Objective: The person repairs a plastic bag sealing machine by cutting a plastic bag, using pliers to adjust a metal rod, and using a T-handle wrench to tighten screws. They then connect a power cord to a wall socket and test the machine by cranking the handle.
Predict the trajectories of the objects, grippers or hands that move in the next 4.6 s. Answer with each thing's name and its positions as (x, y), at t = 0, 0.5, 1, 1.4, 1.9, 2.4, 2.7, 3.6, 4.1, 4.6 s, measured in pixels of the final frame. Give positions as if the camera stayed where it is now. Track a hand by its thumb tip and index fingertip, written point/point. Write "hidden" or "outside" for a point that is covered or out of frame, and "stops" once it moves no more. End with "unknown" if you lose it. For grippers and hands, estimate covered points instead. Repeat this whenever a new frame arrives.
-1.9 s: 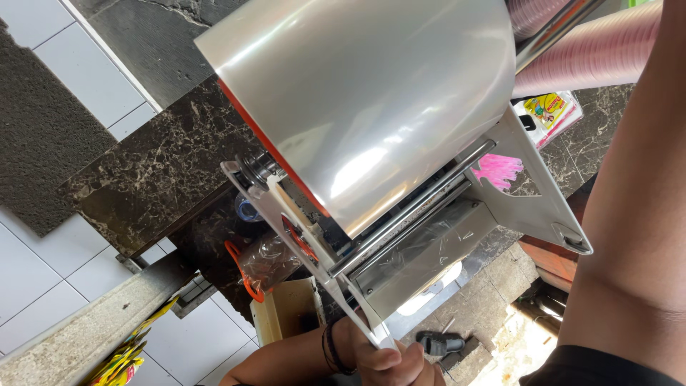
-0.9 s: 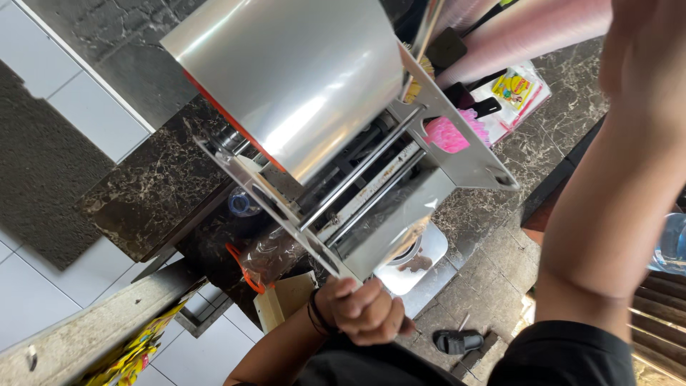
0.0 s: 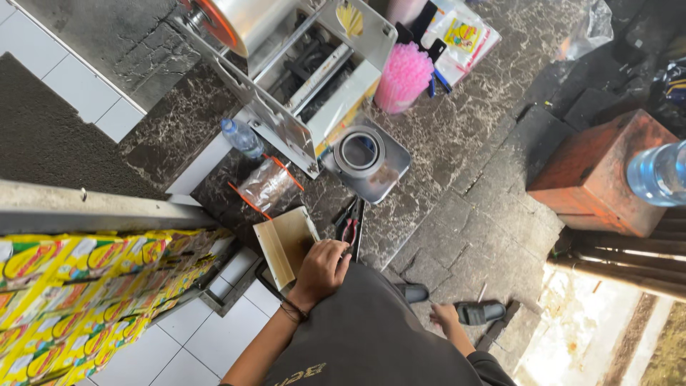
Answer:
black power cord: hidden hidden (362, 246) (362, 246) (362, 246) (362, 246) (356, 215) (345, 202) (353, 234) (353, 234)
left hand: (348, 254)/(346, 244) (355, 296)/(353, 287) (388, 304)/(391, 285) (419, 239)/(423, 221) (378, 251)/(382, 238) (401, 213)/(396, 210) (377, 185)/(375, 181) (364, 190)/(361, 187) (370, 180)/(366, 175) (425, 289)/(421, 282)
right hand: (423, 285)/(422, 292) (424, 296)/(423, 297) (450, 306)/(448, 310) (439, 268)/(436, 272) (410, 257)/(408, 260) (401, 223)/(402, 220) (384, 195)/(389, 187) (364, 188)/(374, 176) (377, 198)/(389, 185) (446, 276)/(446, 280)

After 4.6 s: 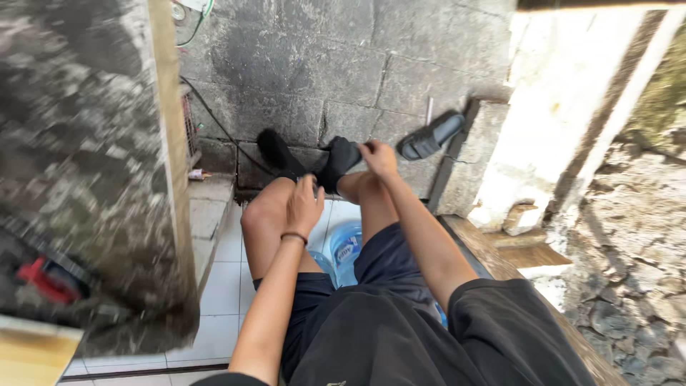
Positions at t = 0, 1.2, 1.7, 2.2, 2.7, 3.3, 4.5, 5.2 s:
left hand: (323, 185)/(314, 176) (266, 336)/(257, 324) (358, 270)/(347, 251) (433, 228)/(428, 202) (300, 256)/(293, 248) outside outside outside
right hand: (351, 140)/(356, 142) (435, 328)/(432, 327) (497, 331)/(486, 330) (537, 322)/(523, 320) (497, 222)/(491, 224) outside/(22, 52) unknown

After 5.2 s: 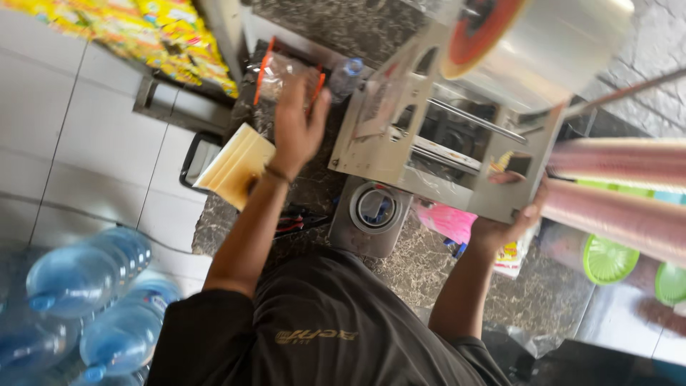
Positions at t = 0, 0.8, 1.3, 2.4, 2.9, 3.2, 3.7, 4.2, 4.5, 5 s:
white sealing machine with film roll and lever: (450, 139) (431, 159) (408, 176) (414, 184) (405, 196) (401, 199) (402, 198) (385, 180) (366, 166) (374, 167)
left hand: (327, 97)/(315, 74) (387, 179)/(386, 123) (351, 199)/(353, 140) (357, 234)/(358, 178) (347, 247)/(350, 182) (345, 250)/(348, 183) (343, 247)/(348, 180) (323, 214)/(308, 158) (292, 196)/(278, 144) (312, 194)/(296, 136)
right hand: (530, 206)/(536, 169) (491, 225)/(505, 188) (501, 270)/(547, 241) unknown

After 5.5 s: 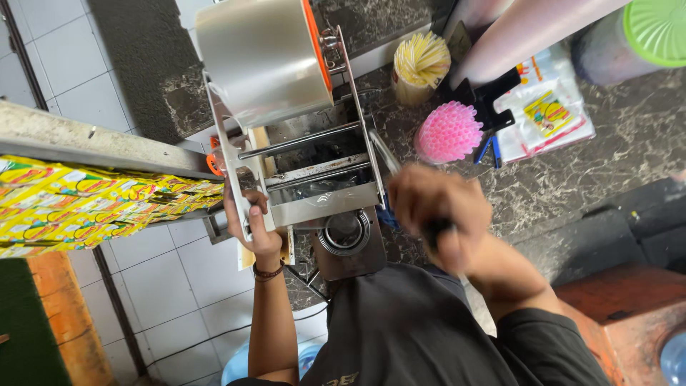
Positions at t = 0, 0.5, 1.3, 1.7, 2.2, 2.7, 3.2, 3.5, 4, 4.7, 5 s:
white sealing machine with film roll and lever: (305, 155) (304, 147) (300, 170) (300, 170) (317, 155) (299, 178) (298, 186) (292, 184) (292, 184) (301, 180) (291, 189)
small silver metal tool: hidden hidden hidden hidden hidden hidden (284, 284) (293, 299) (398, 250) (374, 166) (376, 180)
left hand: (253, 207)/(230, 176) (259, 199)/(233, 174) (360, 248)/(331, 247) (279, 276)/(255, 279) (312, 278)/(301, 283) (304, 262)/(299, 265) (283, 273)/(287, 276) (296, 303)/(296, 302) (402, 258)/(400, 251) (340, 207)/(327, 220) (327, 247)/(303, 256)
right hand: (455, 227)/(426, 212) (375, 11)/(384, 17) (447, 232)/(454, 230) (410, 193)/(409, 183) (394, 124)/(388, 96) (395, 163)/(401, 145) (393, 197)/(393, 173) (365, 262)/(357, 261) (405, 253)/(400, 240) (381, 168)/(380, 163) (380, 183)/(376, 174)

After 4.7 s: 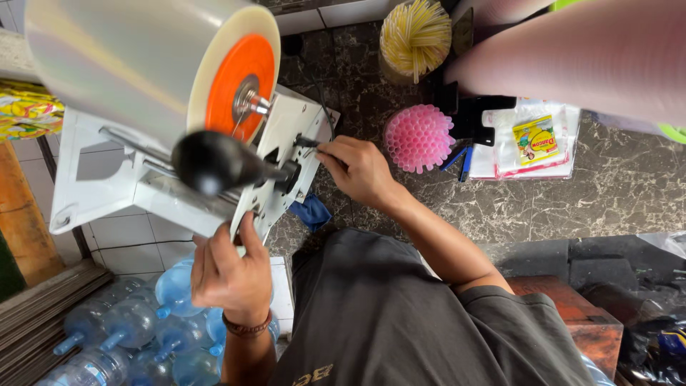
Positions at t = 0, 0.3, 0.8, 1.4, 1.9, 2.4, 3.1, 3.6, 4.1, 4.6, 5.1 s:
white sealing machine with film roll and lever: (204, 161) (200, 160) (211, 164) (217, 162) (211, 159) (201, 151) (197, 154) (231, 177) (237, 192) (224, 185) (207, 178)
black power cord: (324, 118) (324, 118) (324, 118) (335, 133) (356, 141) (333, 156) (322, 154) (378, 178) stops
small silver metal tool: (315, 152) (314, 169) (324, 182) hidden hidden (317, 198) hidden hidden (323, 186) (307, 197) (296, 216)
left hand: (247, 204)/(226, 217) (231, 236)/(192, 247) (233, 239)/(190, 251) (239, 219)/(222, 231) (225, 217)/(208, 228) (180, 232)/(156, 237) (185, 233)/(154, 239) (219, 237)/(192, 242) (213, 273)/(185, 275) (195, 279)/(168, 290) (178, 286)/(150, 290)
right hand: (322, 157)/(323, 151) (318, 173)/(316, 162) (331, 187)/(331, 177) (322, 105)/(336, 109) (368, 100)/(373, 101) (321, 194)/(321, 186) (301, 202)/(306, 199) (363, 204)/(365, 196) (330, 196)/(332, 186) (315, 196)/(312, 192) (302, 217)/(305, 209)

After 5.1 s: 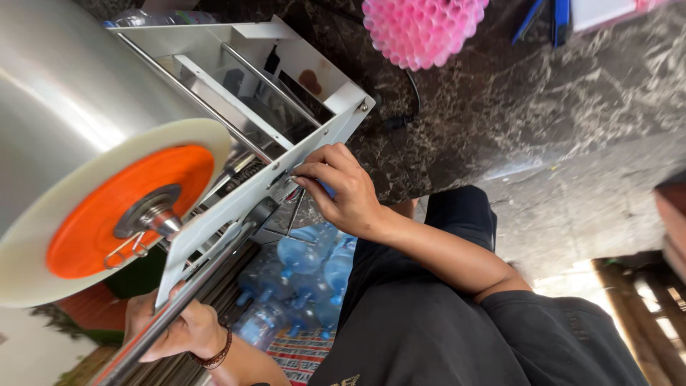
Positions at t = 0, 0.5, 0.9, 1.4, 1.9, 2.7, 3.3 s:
white sealing machine with film roll and lever: (209, 161) (179, 173) (193, 165) (202, 147) (203, 149) (191, 144) (262, 66)
small silver metal tool: (292, 178) (278, 199) (266, 202) (290, 173) hidden hidden (372, 124)
left hand: (171, 287)/(167, 290) (148, 302)/(146, 315) (163, 291)/(159, 307) (192, 253)/(182, 245) (208, 225)/(201, 245) (230, 234)/(225, 245) (363, 148)/(384, 146)
right hand: (301, 176)/(300, 166) (282, 206)/(282, 199) (275, 205)/(280, 201) (290, 175)/(295, 167) (312, 147)/(321, 143) (346, 114)/(345, 124) (381, 121)/(382, 132)

